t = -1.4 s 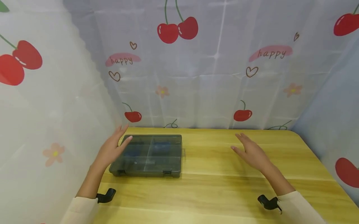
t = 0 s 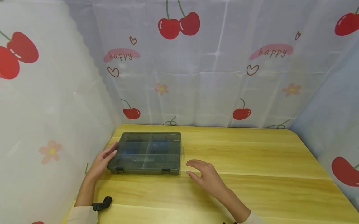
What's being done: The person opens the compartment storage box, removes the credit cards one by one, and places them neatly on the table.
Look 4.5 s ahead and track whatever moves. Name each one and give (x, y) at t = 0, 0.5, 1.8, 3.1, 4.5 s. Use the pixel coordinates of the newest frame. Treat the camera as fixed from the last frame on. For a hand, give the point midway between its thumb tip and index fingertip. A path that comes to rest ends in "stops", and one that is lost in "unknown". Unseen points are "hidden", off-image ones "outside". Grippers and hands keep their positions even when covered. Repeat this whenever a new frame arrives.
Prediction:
right hand: (187, 169) (176, 167) (169, 171) (168, 174) (153, 170)

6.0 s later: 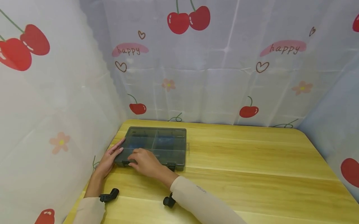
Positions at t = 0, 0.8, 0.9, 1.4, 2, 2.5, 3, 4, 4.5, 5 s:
right hand: (130, 163) (128, 163) (128, 163) (128, 163) (128, 163) (128, 162) (131, 165) (130, 164) (141, 160) (160, 156)

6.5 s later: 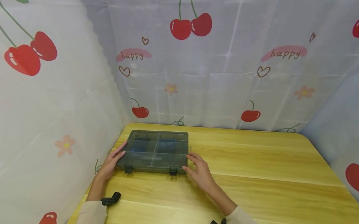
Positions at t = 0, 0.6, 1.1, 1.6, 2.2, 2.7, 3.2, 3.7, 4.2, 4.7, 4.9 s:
translucent gray compartment storage box: (155, 152) (155, 152) (155, 152) (155, 153) (156, 155) (156, 157) stops
left hand: (127, 146) (127, 146) (127, 146) (121, 143) (122, 144) (124, 148) (124, 145) (125, 140) (126, 135) (128, 131) (128, 128)
right hand: (186, 161) (186, 162) (185, 162) (186, 161) (188, 159) (191, 153) (191, 151) (191, 147) (191, 139) (192, 133) (192, 131)

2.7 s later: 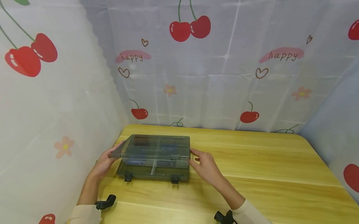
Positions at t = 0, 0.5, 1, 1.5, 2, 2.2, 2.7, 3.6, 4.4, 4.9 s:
left hand: (123, 149) (123, 145) (124, 140) (126, 136) (127, 132) (128, 129) (130, 127) (133, 126) (134, 128) (135, 131)
right hand: (190, 154) (190, 152) (190, 147) (190, 140) (191, 134) (191, 132) (193, 126) (193, 127) (194, 129) (195, 132)

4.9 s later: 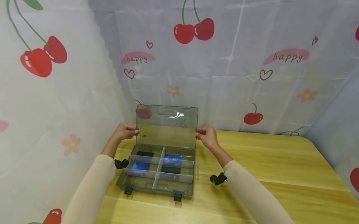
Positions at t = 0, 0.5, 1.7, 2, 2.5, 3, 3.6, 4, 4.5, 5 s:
left hand: (139, 131) (141, 133) (141, 140) (141, 141) (141, 142) (141, 143) (135, 144) (131, 148) (128, 153) (130, 155)
right hand: (198, 133) (198, 135) (199, 142) (198, 143) (198, 144) stops

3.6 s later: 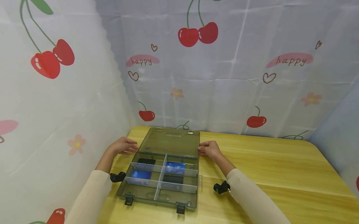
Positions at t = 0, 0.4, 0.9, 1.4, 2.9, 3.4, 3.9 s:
left hand: (138, 145) (134, 150) (131, 154) (133, 156) (134, 159) stops
right hand: (201, 147) (201, 147) (201, 148) (201, 149) (192, 154) (189, 157) (187, 157)

